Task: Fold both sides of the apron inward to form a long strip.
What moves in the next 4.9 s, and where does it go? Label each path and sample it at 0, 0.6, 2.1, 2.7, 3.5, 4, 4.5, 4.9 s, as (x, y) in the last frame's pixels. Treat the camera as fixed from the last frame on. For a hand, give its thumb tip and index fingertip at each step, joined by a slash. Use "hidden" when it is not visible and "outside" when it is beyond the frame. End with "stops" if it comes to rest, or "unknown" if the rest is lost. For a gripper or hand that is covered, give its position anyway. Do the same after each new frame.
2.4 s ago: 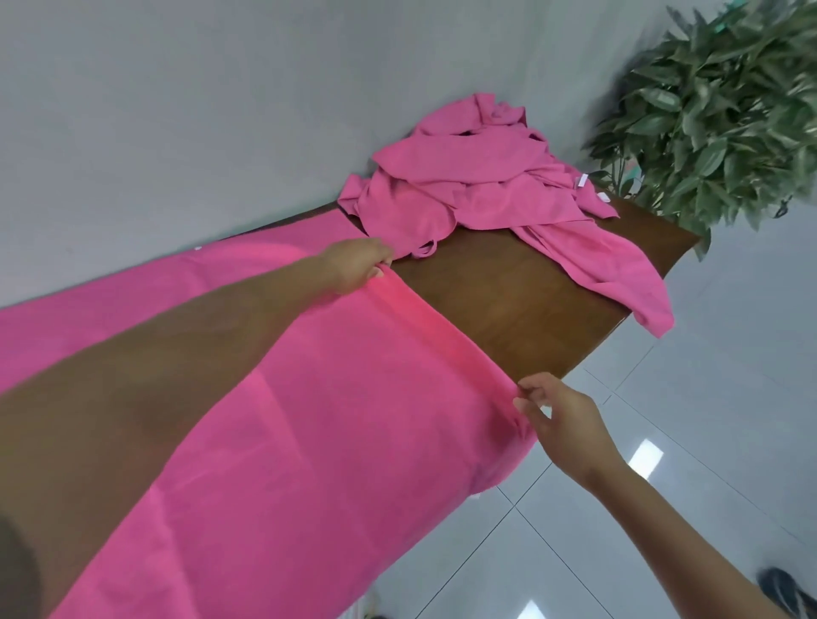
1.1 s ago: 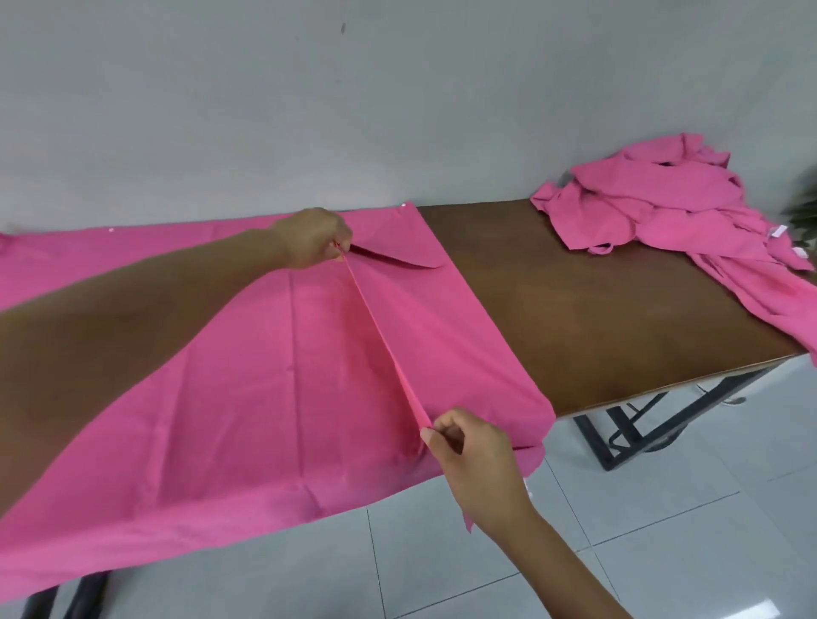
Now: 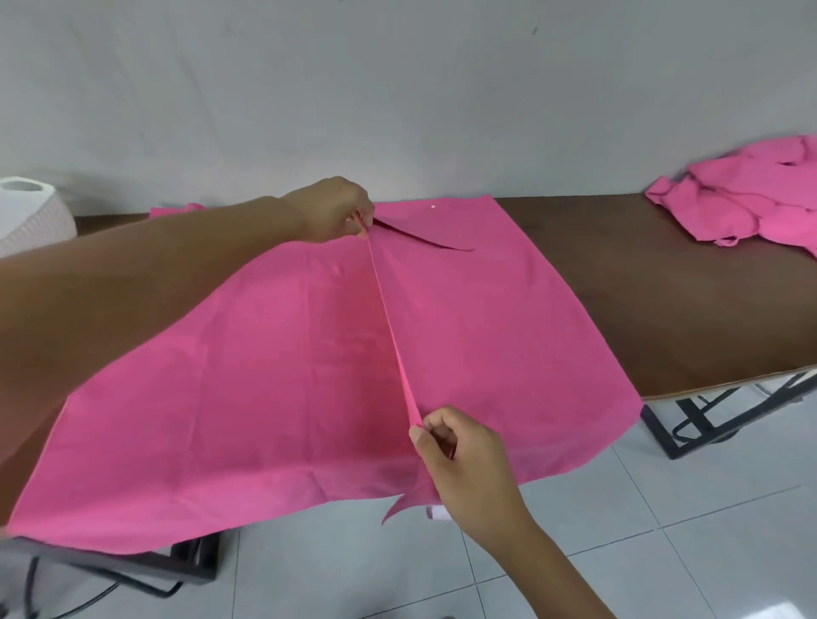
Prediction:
pink apron: (338, 364) (330, 371) (196, 363) (196, 363) (280, 313) (266, 276) (249, 299) (252, 294)
left hand: (357, 231)/(362, 230) (217, 242)/(228, 238) (55, 382)/(78, 348) (138, 361)/(147, 327) (269, 298)/(266, 299) (235, 254)/(218, 250) (185, 246)/(170, 252) (205, 244)/(189, 239)
right hand: (416, 428)/(428, 450) (266, 472)/(278, 492) (76, 480)/(71, 469) (230, 396)/(225, 389) (352, 281)/(346, 276) (319, 252)/(313, 226) (317, 234)/(298, 232) (311, 220)/(307, 222)

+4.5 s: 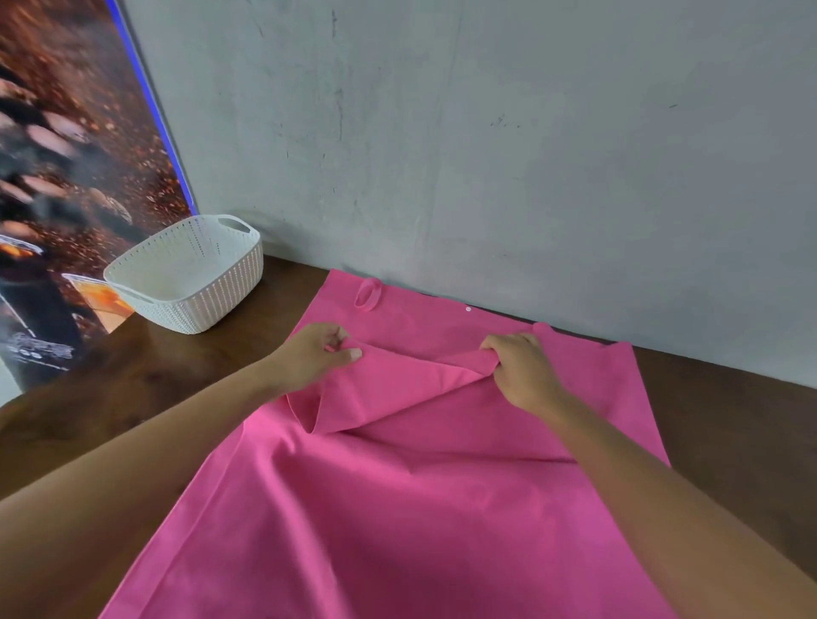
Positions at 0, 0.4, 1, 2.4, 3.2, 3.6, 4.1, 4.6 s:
pink apron: (421, 491) (420, 465) (418, 434) (410, 525) (437, 561) (444, 586) outside outside
left hand: (362, 356)/(344, 358) (375, 332)/(364, 328) (344, 284)/(342, 288) (312, 323)/(309, 321) (314, 338)/(311, 336) (300, 336)/(296, 333) (244, 346)/(238, 341) (177, 420)/(176, 417)
right hand: (506, 369)/(483, 356) (509, 356)/(502, 356) (504, 350)/(509, 337) (555, 458)/(550, 460) (546, 389)/(553, 393) (633, 392)/(618, 386) (750, 493)/(713, 454) outside

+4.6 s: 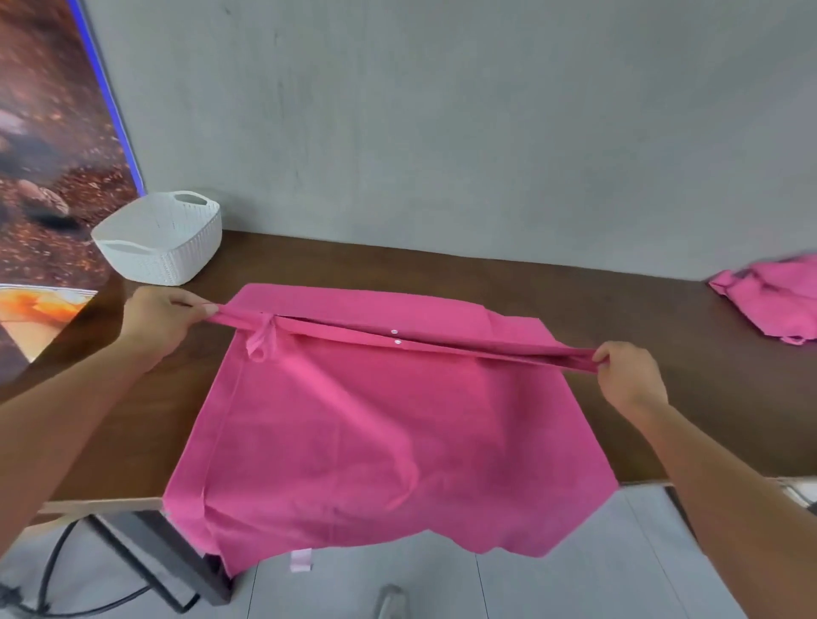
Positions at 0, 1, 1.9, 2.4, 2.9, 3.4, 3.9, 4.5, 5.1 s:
pink apron: (389, 415) (410, 449) (468, 530) (483, 586) (497, 618) (460, 577) (440, 508) (440, 480) (443, 477)
left hand: (219, 308)/(217, 307) (221, 454)/(213, 448) (231, 573)/(229, 561) (252, 571)/(240, 566) (243, 576)/(226, 579) (252, 498)/(264, 495) (266, 454)/(278, 448) (282, 395)/(290, 393) (306, 337)/(311, 336)
right hand: (611, 370)/(596, 366) (665, 481)/(666, 497) (778, 567)/outside (809, 552)/outside (808, 547)/(807, 550) (739, 497)/(734, 505) (672, 456)/(668, 461) (643, 414)/(644, 419) (615, 362)/(614, 365)

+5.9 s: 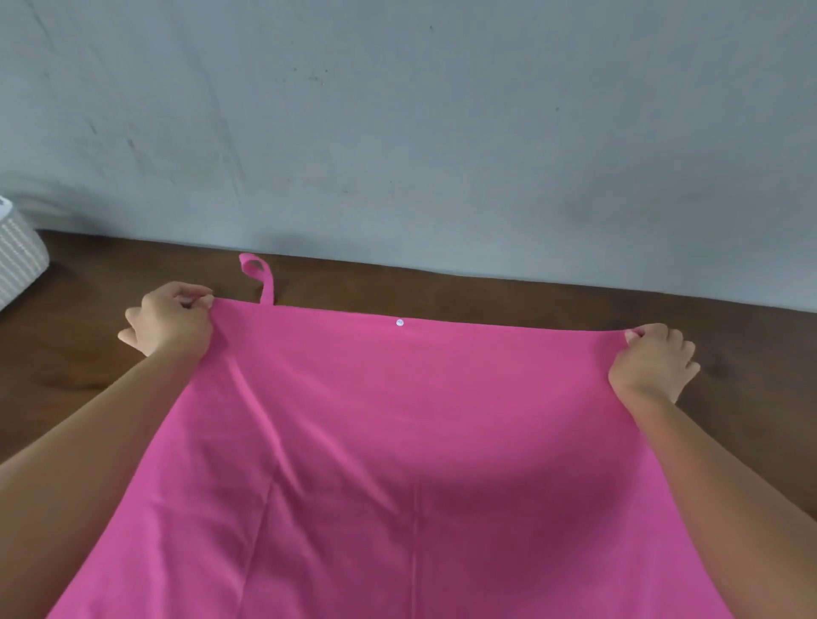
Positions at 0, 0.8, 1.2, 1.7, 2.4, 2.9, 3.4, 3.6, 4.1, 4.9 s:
pink apron: (408, 491) (416, 454) (395, 472) (395, 472) (395, 472) (395, 472) (395, 472) (395, 472) (429, 483) (371, 499)
left hand: (203, 297)/(212, 295) (243, 249)/(238, 243) (305, 317)/(275, 296) (372, 393)/(350, 339) (370, 395)/(348, 344) (377, 397)/(353, 347) (618, 468)/(623, 433) (694, 476)/(702, 460) (679, 461)/(688, 467) (580, 452)/(593, 474)
right hand: (637, 342)/(642, 339) (616, 285)/(633, 286) (590, 322)/(614, 311) (622, 419)/(659, 390) outside outside outside outside outside outside

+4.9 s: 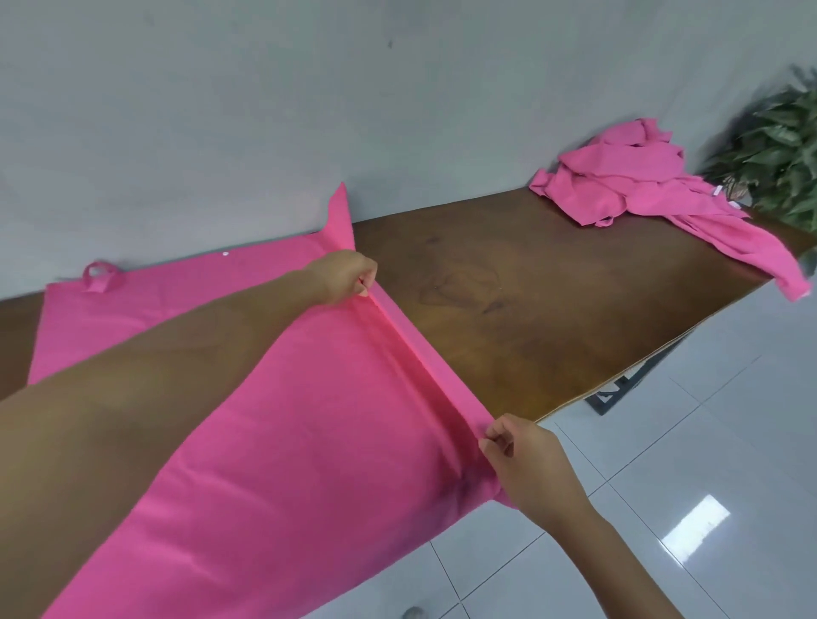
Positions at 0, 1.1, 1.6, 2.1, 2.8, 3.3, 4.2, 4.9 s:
pink apron: (262, 421) (200, 476) (193, 469) (179, 482) (179, 482) (181, 480) (180, 498) (181, 480)
left hand: (349, 289)/(355, 292) (35, 346)/(39, 346) outside (23, 577)/(26, 543) (168, 587)/(158, 521) (176, 584)/(159, 522) stops
right hand: (483, 443)/(489, 455) outside outside outside (351, 611)/(354, 560) outside outside outside

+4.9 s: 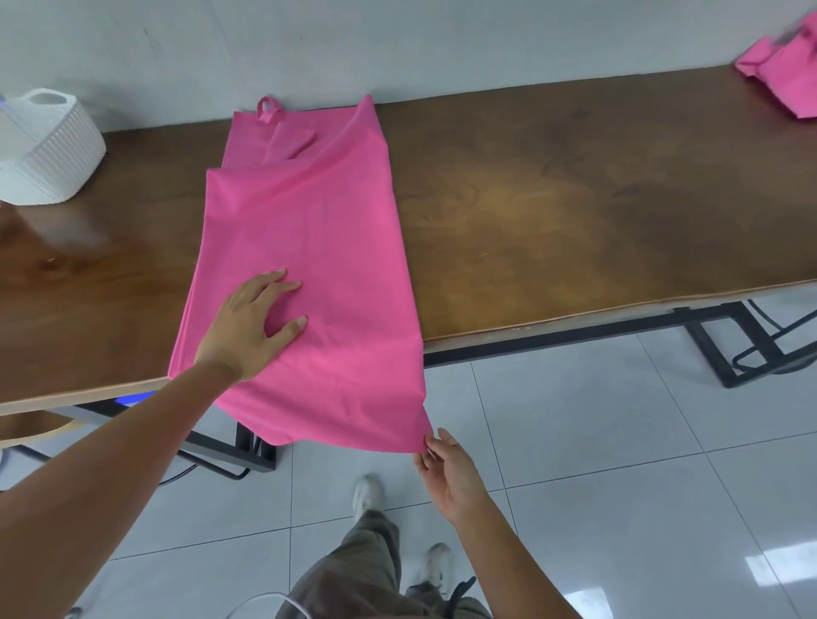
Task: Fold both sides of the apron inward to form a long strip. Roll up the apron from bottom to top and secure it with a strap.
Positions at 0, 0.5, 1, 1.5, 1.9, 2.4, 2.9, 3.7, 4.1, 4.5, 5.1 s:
pink apron: (310, 281) (308, 282) (316, 266) (316, 266) (316, 266) (316, 266) (304, 215) (315, 220) (318, 214) (319, 211) (312, 199)
left hand: (303, 317)/(295, 284) (303, 318)/(299, 284) (303, 319)/(296, 286) (298, 296)/(296, 274) (278, 184)/(276, 172) (317, 147)/(308, 147) (302, 130)/(293, 127) (281, 136)/(270, 140) (253, 118)/(251, 127) (241, 117)/(231, 124) (234, 104)/(220, 113)
right hand: (420, 442)/(435, 434) (424, 445)/(430, 446) (452, 408)/(452, 401) (424, 300)/(423, 289) (377, 230)/(378, 222) (363, 187)/(365, 183) (357, 124)/(357, 114) (341, 108)/(344, 113) (340, 109)/(352, 104) (376, 102)/(366, 102) (369, 84)/(372, 88)

